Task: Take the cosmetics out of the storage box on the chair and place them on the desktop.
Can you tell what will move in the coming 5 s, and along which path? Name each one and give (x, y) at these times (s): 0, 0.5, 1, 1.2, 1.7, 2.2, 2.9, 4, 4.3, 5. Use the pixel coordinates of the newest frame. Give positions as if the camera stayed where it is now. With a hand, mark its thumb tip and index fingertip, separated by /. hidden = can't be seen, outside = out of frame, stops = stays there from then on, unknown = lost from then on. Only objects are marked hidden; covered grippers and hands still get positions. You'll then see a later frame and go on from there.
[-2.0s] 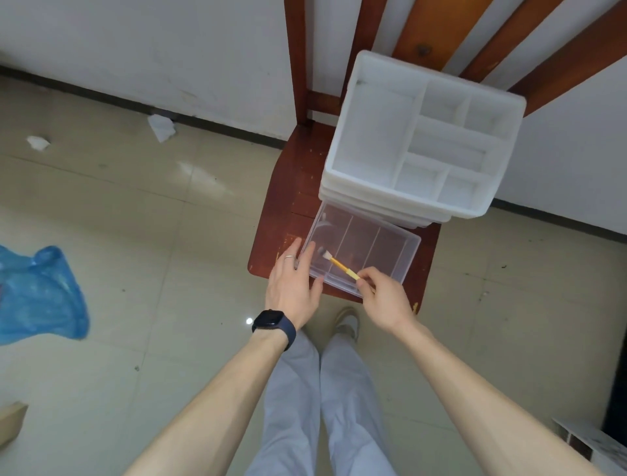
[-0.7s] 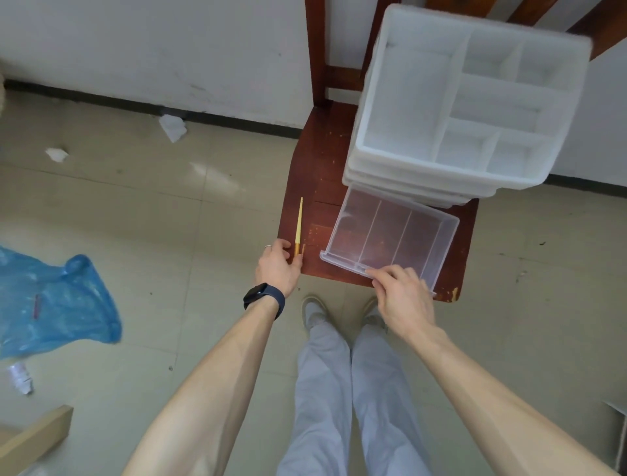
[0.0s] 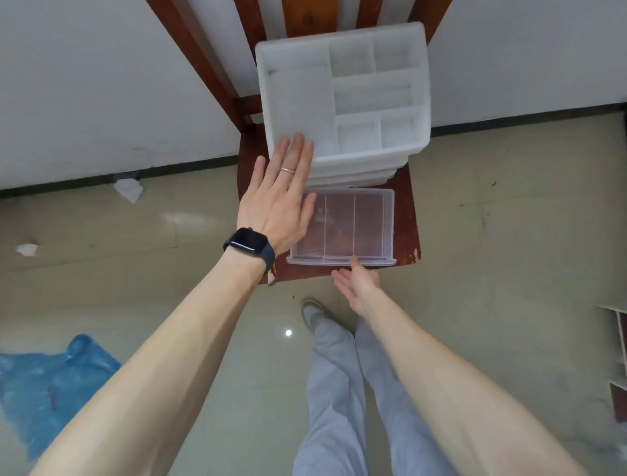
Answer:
yellow-handled makeup brush: (271, 275) (271, 275) (271, 275) (271, 275) (271, 275) (271, 275) (271, 275) (271, 275) (271, 275) (282, 340)
clear plastic drawer: (343, 227) (357, 243) (368, 226) (361, 226) (349, 240) (351, 203) (340, 179) (340, 185) stops
left hand: (308, 192)/(304, 142) (305, 187)/(304, 140) (303, 187)/(304, 138) (303, 189)/(305, 137) (306, 185)/(307, 136) (301, 193)/(313, 136) (292, 203)/(312, 138) (274, 289)/(257, 273) (266, 267)/(258, 269) (269, 383)/(269, 375)
right hand: (348, 258)/(345, 265) (380, 273)/(384, 269) (395, 256)/(393, 252) (387, 257)/(388, 254) (385, 260)/(389, 247) (382, 226)/(409, 217) (372, 167)/(366, 163) (324, 266)/(314, 234) (316, 265)/(313, 231) (279, 370)/(277, 363)

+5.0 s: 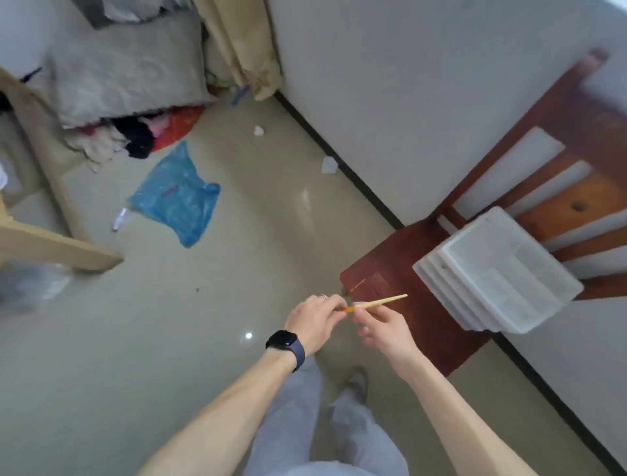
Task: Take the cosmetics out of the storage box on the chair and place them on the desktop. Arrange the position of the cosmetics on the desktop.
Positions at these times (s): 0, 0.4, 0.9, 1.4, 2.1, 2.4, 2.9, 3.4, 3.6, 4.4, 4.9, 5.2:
yellow-handled makeup brush: (372, 303) (24, 407) hidden hidden hidden hidden hidden outside outside outside outside outside
left hand: (343, 309)/(342, 308) outside unknown
right hand: (356, 310)/(354, 308) outside/(5, 464) unknown

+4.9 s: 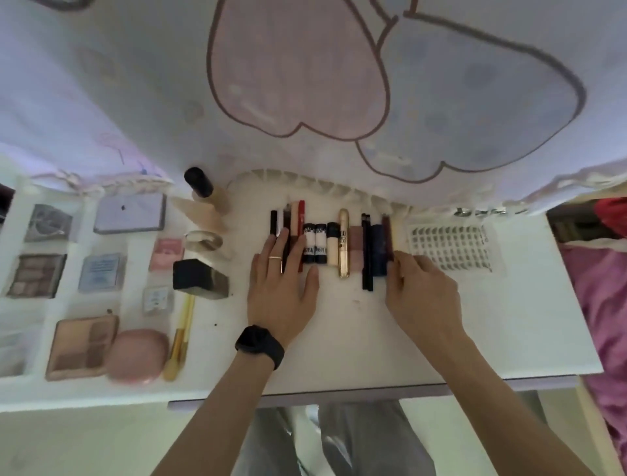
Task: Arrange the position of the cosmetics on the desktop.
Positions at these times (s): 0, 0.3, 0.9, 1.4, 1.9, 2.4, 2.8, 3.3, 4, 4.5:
yellow-handled makeup brush: (399, 245) (394, 248) (390, 252) (394, 262) stops
clear false eyelash case: (450, 247) (450, 247) (450, 247) (450, 247) (450, 247) (465, 277) (464, 280) (495, 323) (373, 316) (371, 339)
left hand: (312, 269)/(300, 239) (313, 271)/(297, 236) (314, 290)/(298, 252) (312, 291)/(299, 254) (355, 323)/(355, 288) (458, 330)/(464, 298) (456, 329)/(463, 297) (558, 412)/(478, 298) (379, 357)/(343, 294) (362, 388)/(330, 299)
right hand: (397, 266)/(397, 264) (382, 277)/(392, 270) (393, 292)/(391, 265) (394, 294)/(392, 267) (464, 300)/(473, 268) (480, 326)/(492, 298) (474, 328)/(501, 285) (573, 429)/(528, 352) (432, 398)/(410, 396) (455, 374)/(420, 324)

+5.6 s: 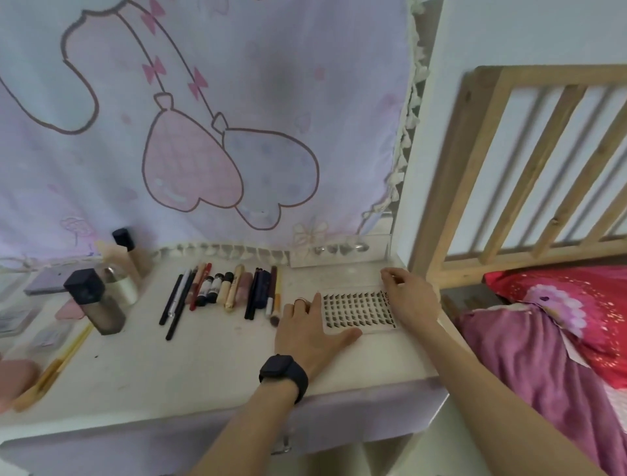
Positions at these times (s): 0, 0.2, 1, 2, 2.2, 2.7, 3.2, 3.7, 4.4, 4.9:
yellow-handled makeup brush: (277, 297) (277, 297) (277, 297) (277, 297) (276, 297) (282, 303) (109, 350) (84, 334) (81, 335) (67, 365)
clear false eyelash case: (359, 309) (358, 303) (364, 295) stops
left hand: (359, 328)/(321, 294) (359, 318)/(318, 284) (343, 309)/(328, 287) (216, 355)/(217, 327) (216, 355)/(216, 327) (217, 352)/(217, 329) (102, 367)/(107, 361) (83, 353)/(64, 353) (76, 354)/(64, 358) (234, 325)/(233, 315)
right hand: (387, 270)/(383, 272) (387, 264)/(385, 268) (393, 260)/(394, 264) (263, 331)/(285, 307) (266, 320)/(279, 324) (292, 331)/(291, 335) (172, 382)/(172, 373) (180, 386)/(189, 366) (179, 385)/(187, 368) (298, 363)/(296, 353)

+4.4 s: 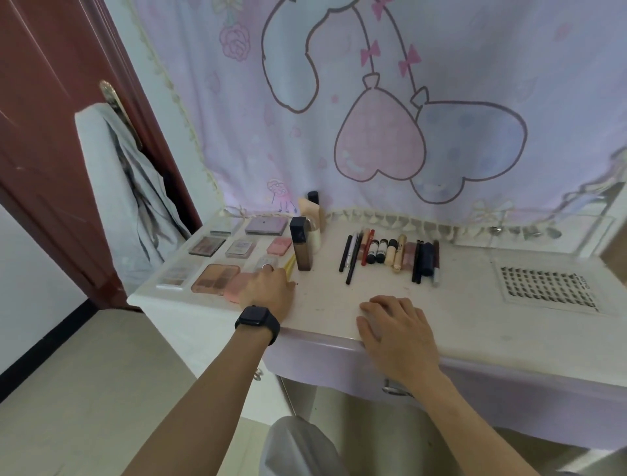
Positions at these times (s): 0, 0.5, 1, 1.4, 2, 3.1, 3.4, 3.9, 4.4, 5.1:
yellow-handled makeup brush: (290, 266) (282, 284) stops
reddish-brown lip gloss tube: (436, 255) (436, 255) (437, 254) (443, 272) (439, 287) (438, 302) (427, 307) (423, 297) stops
lip gloss wand with white cap: (436, 277) (436, 277) (432, 282) (430, 286) (408, 289) (457, 299) (447, 306) (450, 293) stops
left hand: (289, 278)/(279, 279) (413, 282)/(408, 274) (452, 274)/(443, 274) (427, 285)/(425, 281) (402, 285)/(410, 282) (443, 298)/(422, 304) (417, 288)/(405, 307) (410, 280)/(398, 309) stops
right hand: (364, 318)/(365, 309) (468, 332)/(465, 322) (491, 335)/(486, 323) (490, 334)/(484, 319) (463, 278)/(457, 277) (463, 278)/(477, 314) (454, 285)/(468, 317) (456, 290)/(450, 284) (455, 280)/(453, 282) (457, 289)/(456, 281)

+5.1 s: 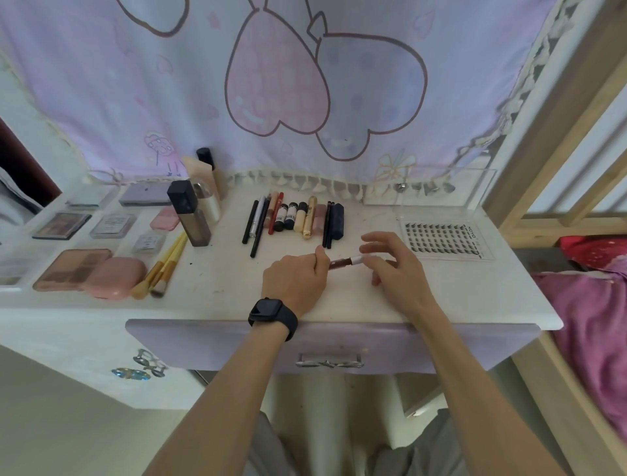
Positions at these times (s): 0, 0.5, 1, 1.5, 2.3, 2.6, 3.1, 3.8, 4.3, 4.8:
reddish-brown lip gloss tube: (337, 264) (335, 259) (322, 248) (309, 229) (381, 268) (388, 268) (393, 270) (395, 276) stops
lip gloss wand with white cap: (359, 259) (378, 248) (394, 237) (399, 223) (401, 276) (398, 276) (403, 280) stops
left hand: (318, 247)/(307, 281) (315, 244)/(306, 279) (301, 237)/(299, 274) (305, 241)/(307, 245) (397, 271)/(379, 278) (389, 269)/(378, 267) (407, 279)/(393, 272) (406, 285)/(400, 281) (399, 288)/(398, 284) (397, 285)/(389, 276)
right hand: (364, 252)/(363, 243) (395, 241)/(386, 237) (417, 236)/(412, 232) (402, 240)/(409, 241) (408, 284)/(409, 276) (405, 283)/(408, 277) (412, 289)/(414, 281) (409, 309)/(412, 295) stops

